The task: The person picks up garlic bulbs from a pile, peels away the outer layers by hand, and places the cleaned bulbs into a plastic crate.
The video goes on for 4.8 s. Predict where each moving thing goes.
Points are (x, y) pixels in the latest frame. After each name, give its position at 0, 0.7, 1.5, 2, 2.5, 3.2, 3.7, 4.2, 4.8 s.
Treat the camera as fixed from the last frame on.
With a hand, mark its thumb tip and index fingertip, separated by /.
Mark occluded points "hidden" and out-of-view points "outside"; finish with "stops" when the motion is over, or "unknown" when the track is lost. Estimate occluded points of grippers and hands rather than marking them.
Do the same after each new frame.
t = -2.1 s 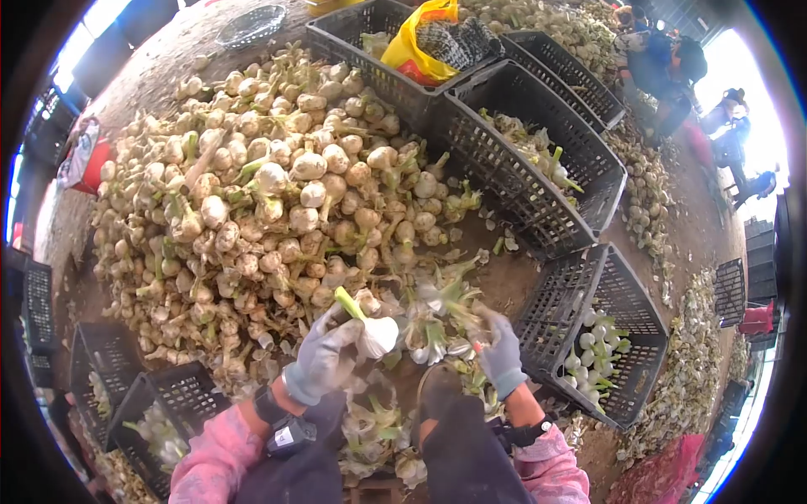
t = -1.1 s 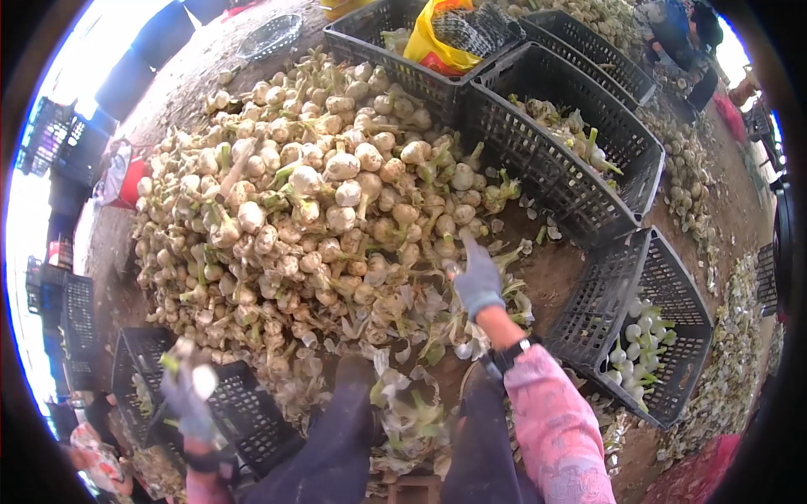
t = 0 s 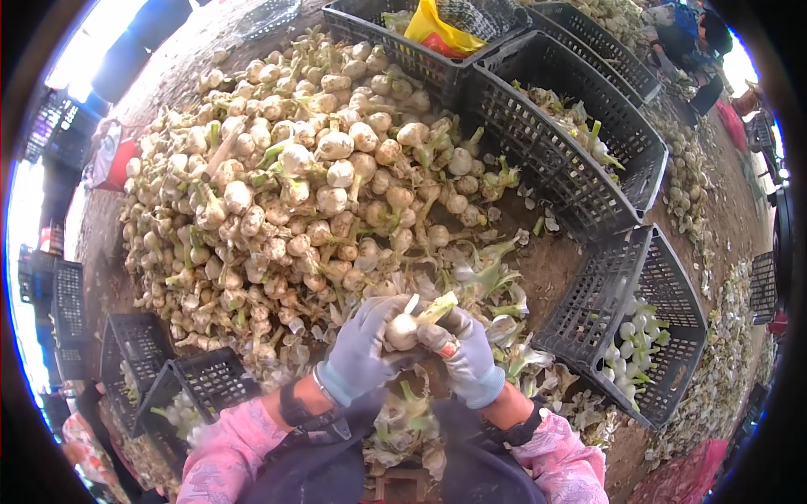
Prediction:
garlic bulb with green stem: (402, 331) (411, 306) (393, 341) (424, 323) (442, 349) hidden hidden hidden hidden
left hand: (423, 357)/(405, 300) (402, 325)/(410, 296) (398, 356)/(407, 317) (429, 345)/(423, 294) (429, 351)/(427, 340) (424, 373)/(410, 363) (416, 331)/(415, 298) (427, 340)/(411, 289) (409, 325)/(408, 294)
right hand: (423, 329)/(415, 318) (438, 322)/(431, 310) (475, 305)/(463, 299) (433, 350)/(439, 323) (470, 345)/(460, 329) (494, 240)/(503, 220) (450, 318)/(446, 295) (432, 318)/(419, 303) (433, 324)/(435, 305)

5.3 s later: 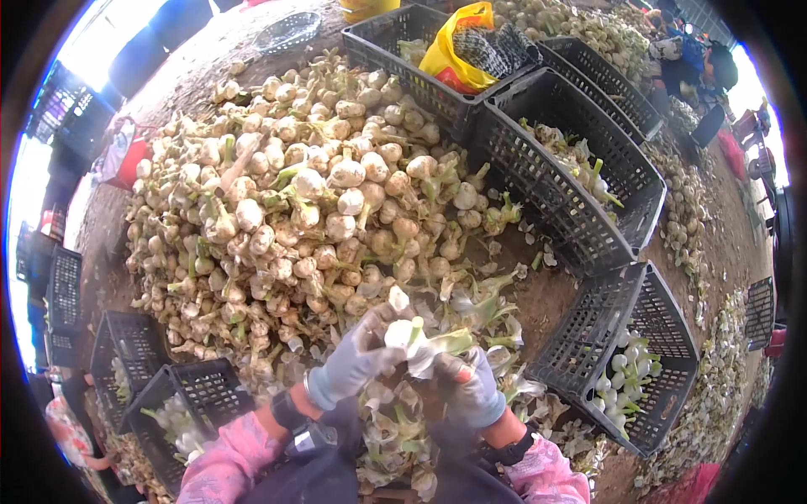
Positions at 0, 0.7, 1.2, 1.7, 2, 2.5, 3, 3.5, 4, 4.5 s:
garlic bulb with green stem: (402, 336) (400, 342) (408, 343) (470, 341) (680, 361) hidden hidden hidden hidden hidden
garlic bulb with green stem: (351, 202) (351, 202) (351, 202) (351, 202) (382, 251) (442, 342) (434, 345) (433, 345) (430, 350) (427, 358)
left hand: (403, 352)/(407, 316) (381, 333)/(397, 320) (385, 318)/(401, 312) (463, 343)/(476, 326) (376, 221)/(374, 192) (455, 363)/(464, 321) (441, 368)/(455, 323) (449, 363)/(452, 320) (439, 359)/(440, 326) (430, 353)/(437, 327)
right hand: (436, 363)/(424, 353) (428, 361)/(438, 330) (412, 375)/(425, 318) (480, 369)/(474, 326) (627, 349)/(613, 336) (477, 335)/(465, 322) (467, 351)/(458, 327) (463, 351)/(460, 340) (477, 342)/(472, 335) (467, 354)/(461, 344)

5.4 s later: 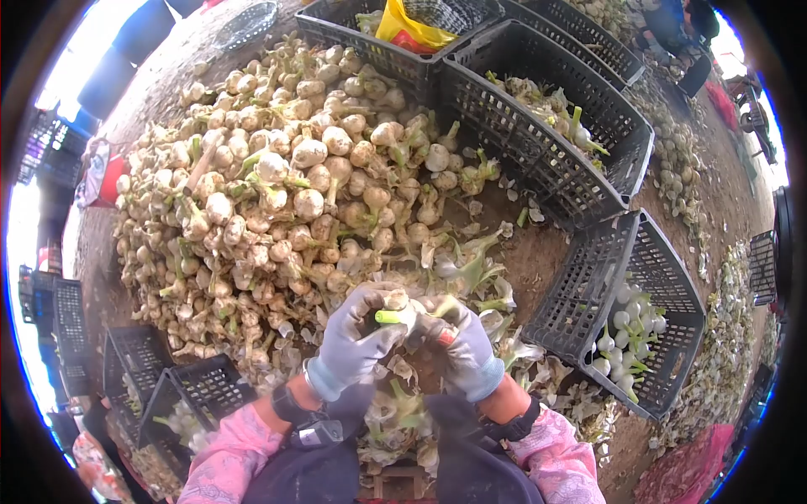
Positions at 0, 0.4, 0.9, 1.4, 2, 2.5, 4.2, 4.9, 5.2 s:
garlic bulb with green stem: (401, 319) (394, 314) (372, 307) (688, 370) hidden hidden hidden hidden hidden
garlic bulb with green stem: (309, 203) (309, 203) (309, 203) (344, 252) (406, 332) (395, 325) (336, 281) (347, 284) (377, 293)
left hand: (400, 330)/(397, 295) (380, 318)/(382, 285) (350, 299)/(369, 272) (319, 217)/(315, 180) (420, 353)/(411, 298) (398, 338)/(402, 297) (302, 269)/(336, 249) (313, 279)/(333, 263) (358, 290)/(359, 279)
right hand: (426, 318)/(424, 311) (427, 326)/(441, 295) (408, 342)/(411, 299) (564, 309)/(544, 319) (426, 316)/(415, 301) (428, 328)/(422, 309) (475, 343)/(478, 319) (361, 330)/(379, 280) (369, 325)/(389, 262)

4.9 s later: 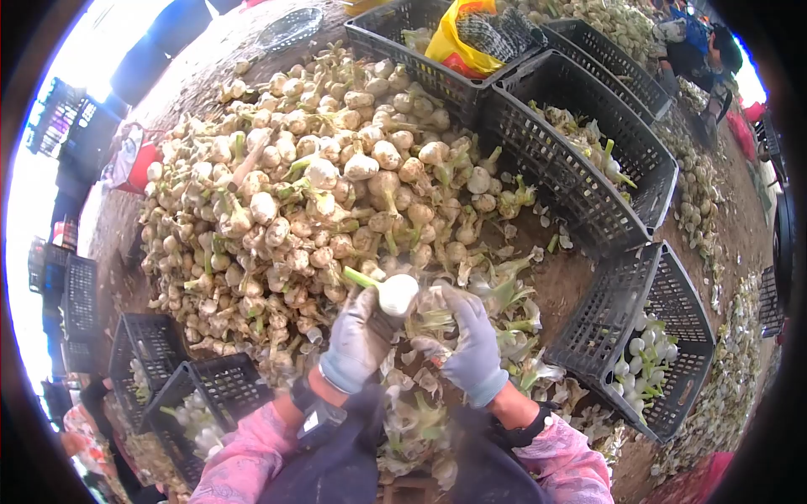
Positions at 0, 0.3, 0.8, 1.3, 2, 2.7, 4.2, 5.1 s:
garlic bulb with green stem: (397, 295) (432, 306) (665, 347) hidden hidden hidden hidden hidden
large garlic bulb with stem: (385, 186) (385, 186) (387, 184) (478, 315) (459, 329) (467, 313) (478, 349) (291, 331)
left hand: (364, 288)/(385, 274) (410, 302)/(410, 291) (393, 212)/(398, 196) (497, 330)/(489, 289) (478, 361)/(461, 293) (435, 293)/(468, 296) (456, 330)/(449, 332) (309, 331)/(299, 312)
right hand: (414, 340)/(435, 293) (417, 336)/(445, 277) (664, 354)/(650, 317) (476, 329)/(490, 299) (478, 328)/(468, 320) (493, 325)/(494, 305) (528, 339)/(498, 326) (474, 313)/(476, 272)

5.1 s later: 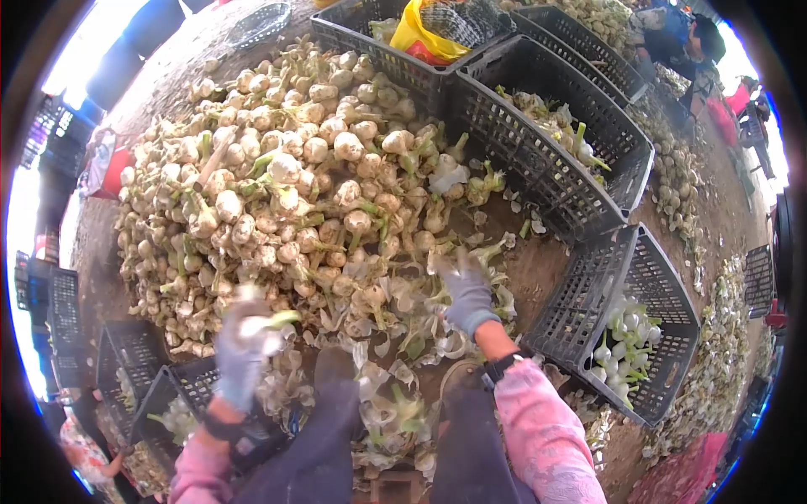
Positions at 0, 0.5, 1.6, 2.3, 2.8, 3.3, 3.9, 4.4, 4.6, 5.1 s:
garlic bulb with green stem: hidden hidden (399, 332) (392, 326) (393, 327) (364, 317) (263, 319) hidden hidden hidden
garlic bulb with green stem: hidden hidden hidden hidden hidden hidden hidden (351, 295) (353, 319) (379, 321)
left hand: (273, 327)/(263, 308) (196, 366)/(182, 341) (412, 363)/(402, 306) (391, 338)/(387, 307) (380, 332)/(381, 298) (328, 297)/(354, 287) (242, 294)/(255, 297) (209, 357)/(202, 334) (356, 338)/(345, 292) (392, 345)/(373, 301)
right hand: (444, 302)/(443, 261) (455, 375)/(450, 362) (418, 338)/(416, 324) (425, 336)/(418, 326) (412, 343)/(430, 311) (431, 345)/(434, 324) (400, 365)/(399, 351) (356, 292)/(360, 278) (378, 310)/(376, 301) (394, 326)/(391, 315)

